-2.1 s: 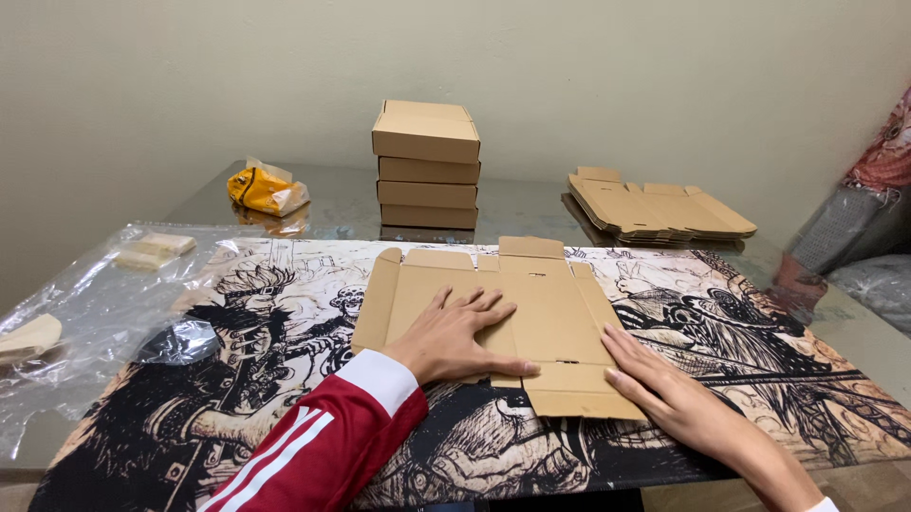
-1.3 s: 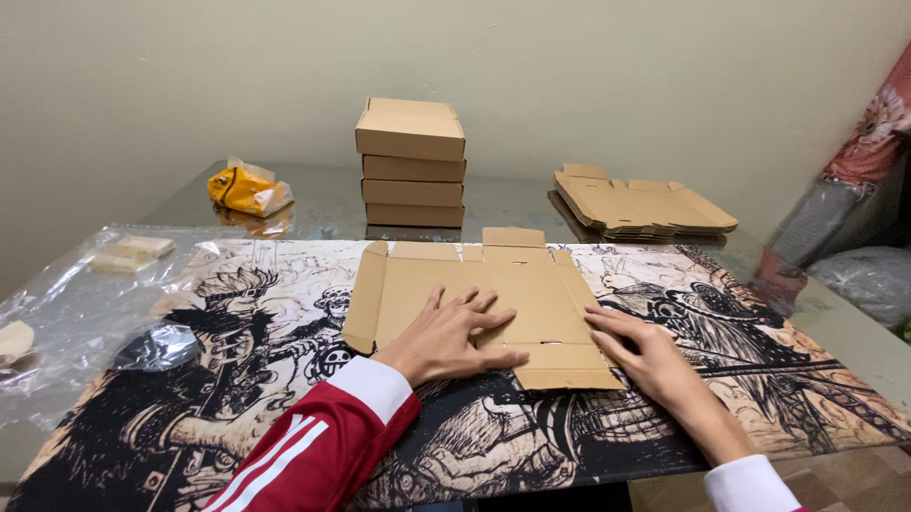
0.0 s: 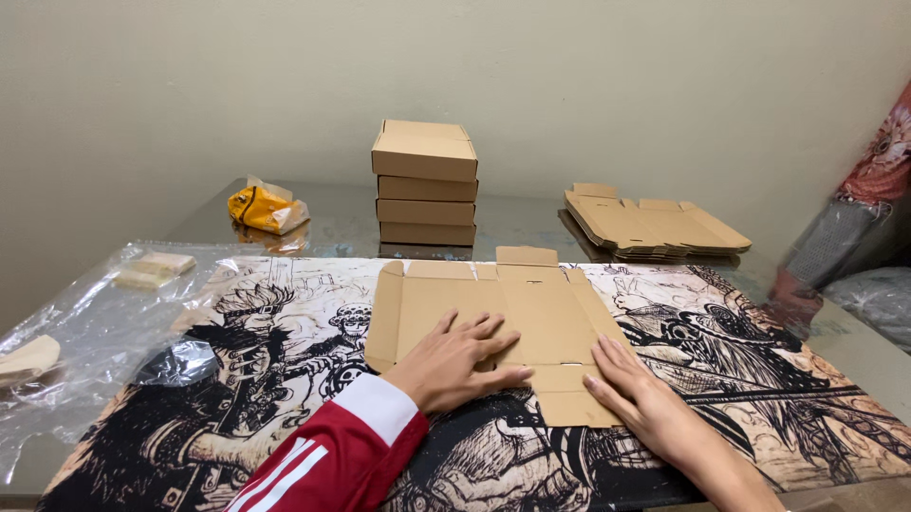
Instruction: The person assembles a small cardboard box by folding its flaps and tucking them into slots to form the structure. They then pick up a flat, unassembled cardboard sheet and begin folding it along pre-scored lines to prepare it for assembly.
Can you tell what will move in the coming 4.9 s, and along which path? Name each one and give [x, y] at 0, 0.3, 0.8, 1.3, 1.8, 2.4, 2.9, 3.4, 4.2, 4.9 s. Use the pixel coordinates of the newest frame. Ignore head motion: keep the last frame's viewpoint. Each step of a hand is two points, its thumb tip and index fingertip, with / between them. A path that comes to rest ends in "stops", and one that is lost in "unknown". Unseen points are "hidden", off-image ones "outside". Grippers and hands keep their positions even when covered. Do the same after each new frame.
flat die-cut cardboard box sheet: [501, 329] [533, 321] [531, 322] [531, 320] [530, 323] [532, 321] [527, 325] [524, 332] stops
left hand: [527, 377]/[518, 332] [472, 369]/[474, 334] [454, 379]/[466, 343] [456, 383]/[466, 340] [469, 392]/[464, 335] [481, 313]/[441, 284] [481, 286]/[444, 269] [474, 304]/[444, 283] [481, 309]/[468, 286] [486, 310]/[471, 288]
right hand: [591, 388]/[593, 349] [620, 387]/[622, 356] [601, 382]/[598, 352] [563, 384]/[549, 350] [512, 399]/[508, 350] [512, 403]/[509, 351] [508, 400]/[509, 351] [487, 322]/[485, 304] [487, 299]/[502, 283] [516, 283]/[534, 272]

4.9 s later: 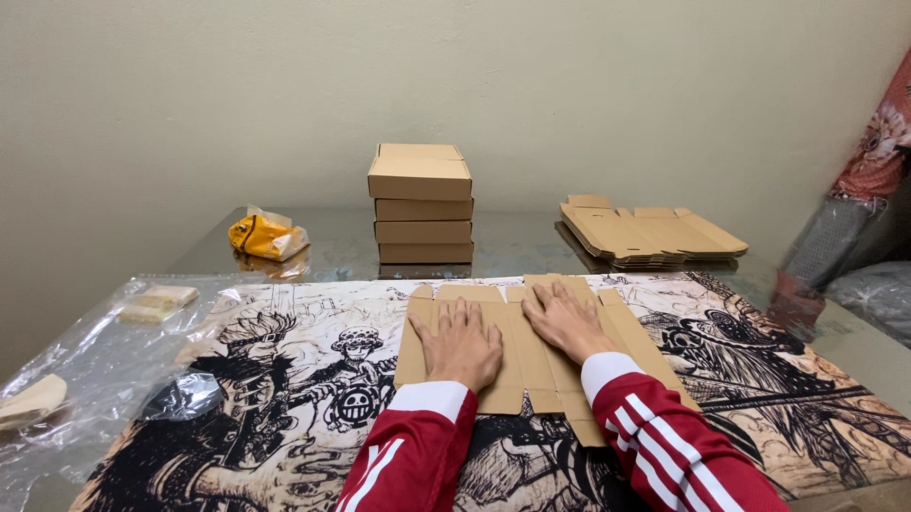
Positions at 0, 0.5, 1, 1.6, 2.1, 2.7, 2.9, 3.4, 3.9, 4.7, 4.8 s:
left hand: [491, 327]/[475, 305] [509, 330]/[470, 309] [535, 342]/[515, 315] [534, 340]/[517, 314] [528, 336]/[514, 313] [528, 337]/[514, 313] [528, 338]/[513, 316] [578, 383]/[568, 363] outside/[681, 455] [450, 322]/[445, 299] [450, 321]/[436, 298]
right hand: [520, 298]/[537, 286] [521, 302]/[544, 290] [543, 301]/[560, 290] [546, 303]/[567, 291] [565, 312]/[599, 311] [554, 312]/[561, 328] [533, 313]/[535, 320] [518, 320]/[522, 316] [501, 314]/[511, 326] [489, 315]/[482, 301] [489, 317]/[480, 301]

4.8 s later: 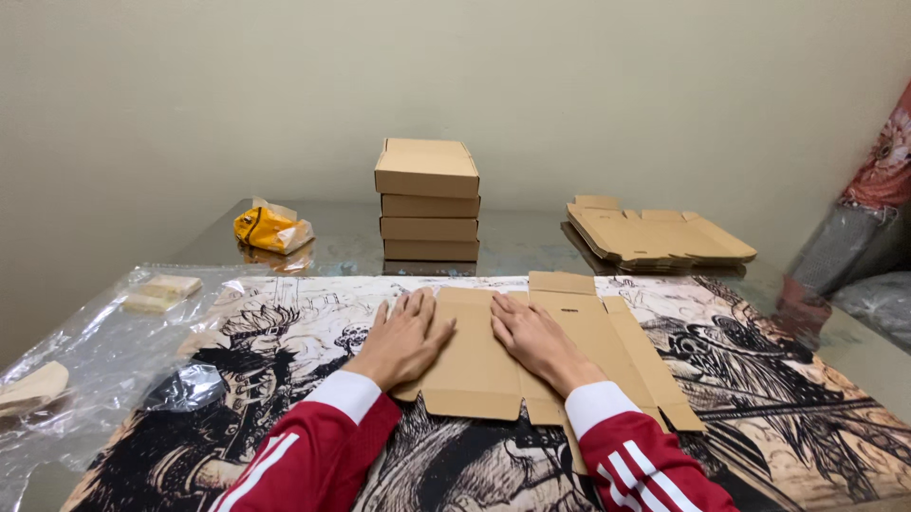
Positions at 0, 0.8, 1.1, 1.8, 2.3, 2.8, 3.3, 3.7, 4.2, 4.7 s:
flat die-cut cardboard box sheet: [530, 353] [531, 356] [531, 353] [529, 354] [520, 354] [511, 356] [507, 356] [506, 352] [515, 355] [583, 307]
left hand: [455, 321]/[440, 298] [448, 297]/[432, 283] [449, 298]/[433, 289] [451, 313]/[434, 291] [497, 381]/[484, 337] [496, 394]/[480, 340] [439, 374]/[436, 337] [382, 361]/[392, 337] [375, 358]/[402, 344] [378, 288]/[374, 270]
right hand: [494, 318]/[485, 302] [427, 360]/[423, 334] [440, 380]/[437, 336] [603, 422]/[583, 342] [593, 414]/[588, 350] [588, 430]/[581, 356] [630, 399]/[613, 363] [637, 388]/[617, 359] [676, 390]/[633, 359] [748, 316]/[746, 305]

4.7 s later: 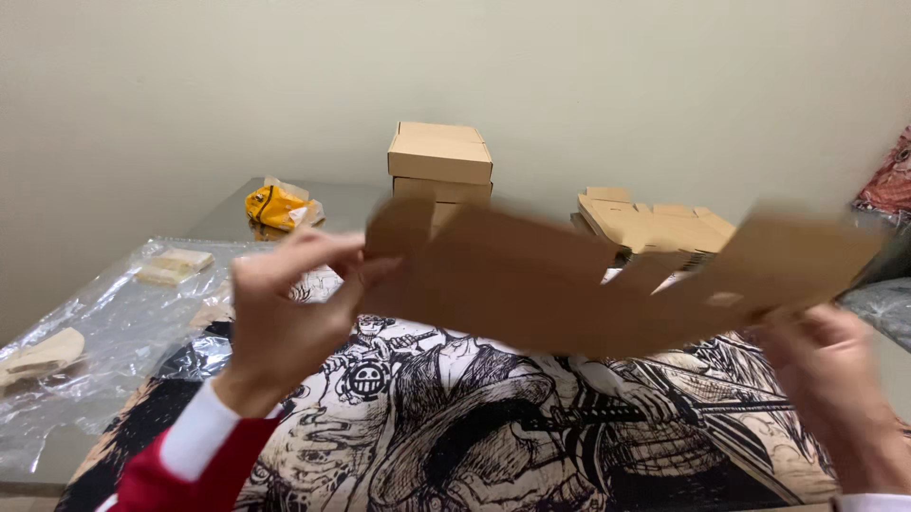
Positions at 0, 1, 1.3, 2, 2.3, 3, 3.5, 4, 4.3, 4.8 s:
flat die-cut cardboard box sheet: [591, 296] [530, 368] [528, 363] [523, 358] [524, 357] [523, 355] [542, 357] stops
left hand: [387, 267]/[384, 249] [565, 338]/[543, 308] [561, 332]/[540, 303] [558, 328]/[536, 298] [554, 331]/[539, 302] [541, 322]/[537, 301] [521, 327]/[513, 302] stops
right hand: [755, 312]/[753, 300] [610, 315]/[612, 312] [604, 317]/[611, 336] [575, 324]/[577, 332] [570, 308]/[571, 315] [560, 297]/[561, 300] [568, 297]/[566, 293] [525, 292]/[529, 290] [540, 296]/[549, 293] [576, 305]/[590, 319]

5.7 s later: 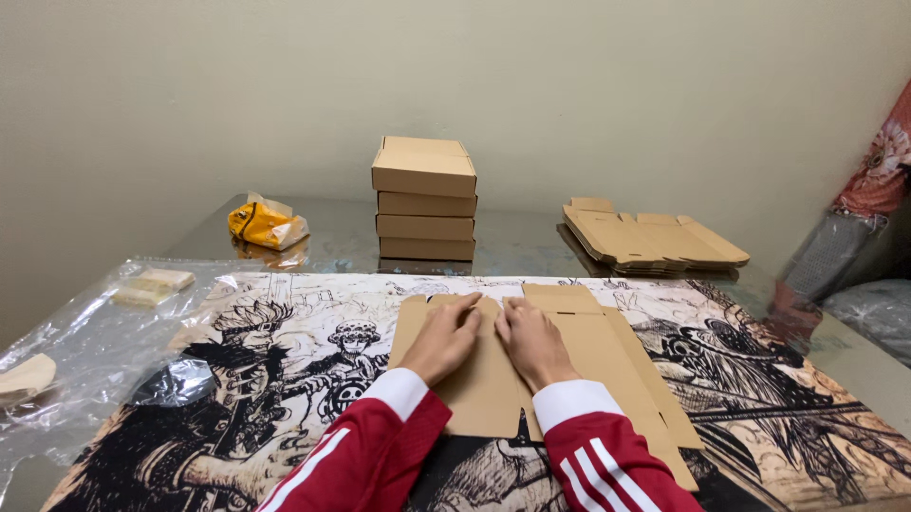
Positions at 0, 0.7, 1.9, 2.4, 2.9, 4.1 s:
left hand: [476, 313]/[482, 296] [420, 278]/[432, 286] [430, 289]/[440, 309] [438, 298]/[442, 320] [441, 324]/[448, 311] [442, 324]/[442, 311]
right hand: [501, 315]/[506, 328] [450, 321]/[457, 321] [432, 328]/[433, 305] [433, 382]/[434, 319] [430, 390]/[439, 323] [496, 397]/[501, 325]

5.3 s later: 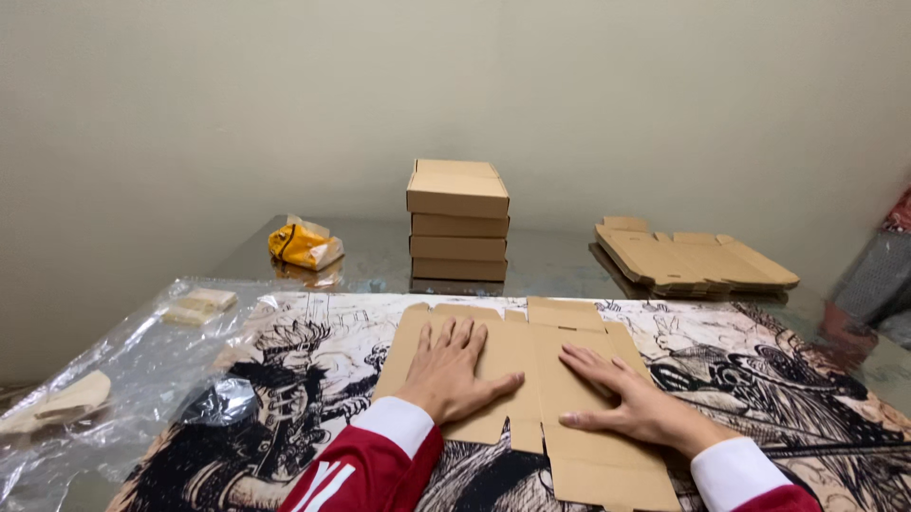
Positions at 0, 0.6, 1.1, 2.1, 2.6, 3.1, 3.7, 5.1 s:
flat die-cut cardboard box sheet: [527, 384] [518, 384] [515, 385] [514, 386] [513, 385] [515, 381] [514, 385] [509, 379]
left hand: [522, 381]/[486, 329] [562, 421]/[537, 355] [563, 422]/[535, 357] [567, 428]/[537, 355] [570, 442]/[538, 357] [566, 424]/[538, 356] [563, 428]/[539, 360] [548, 365]/[533, 326]
right hand: [569, 427]/[559, 357] [600, 427]/[581, 364] [635, 454]/[614, 376] [603, 466]/[583, 384] [615, 431]/[597, 374] [637, 430]/[621, 366] [634, 435]/[609, 350] [569, 339]/[573, 316]

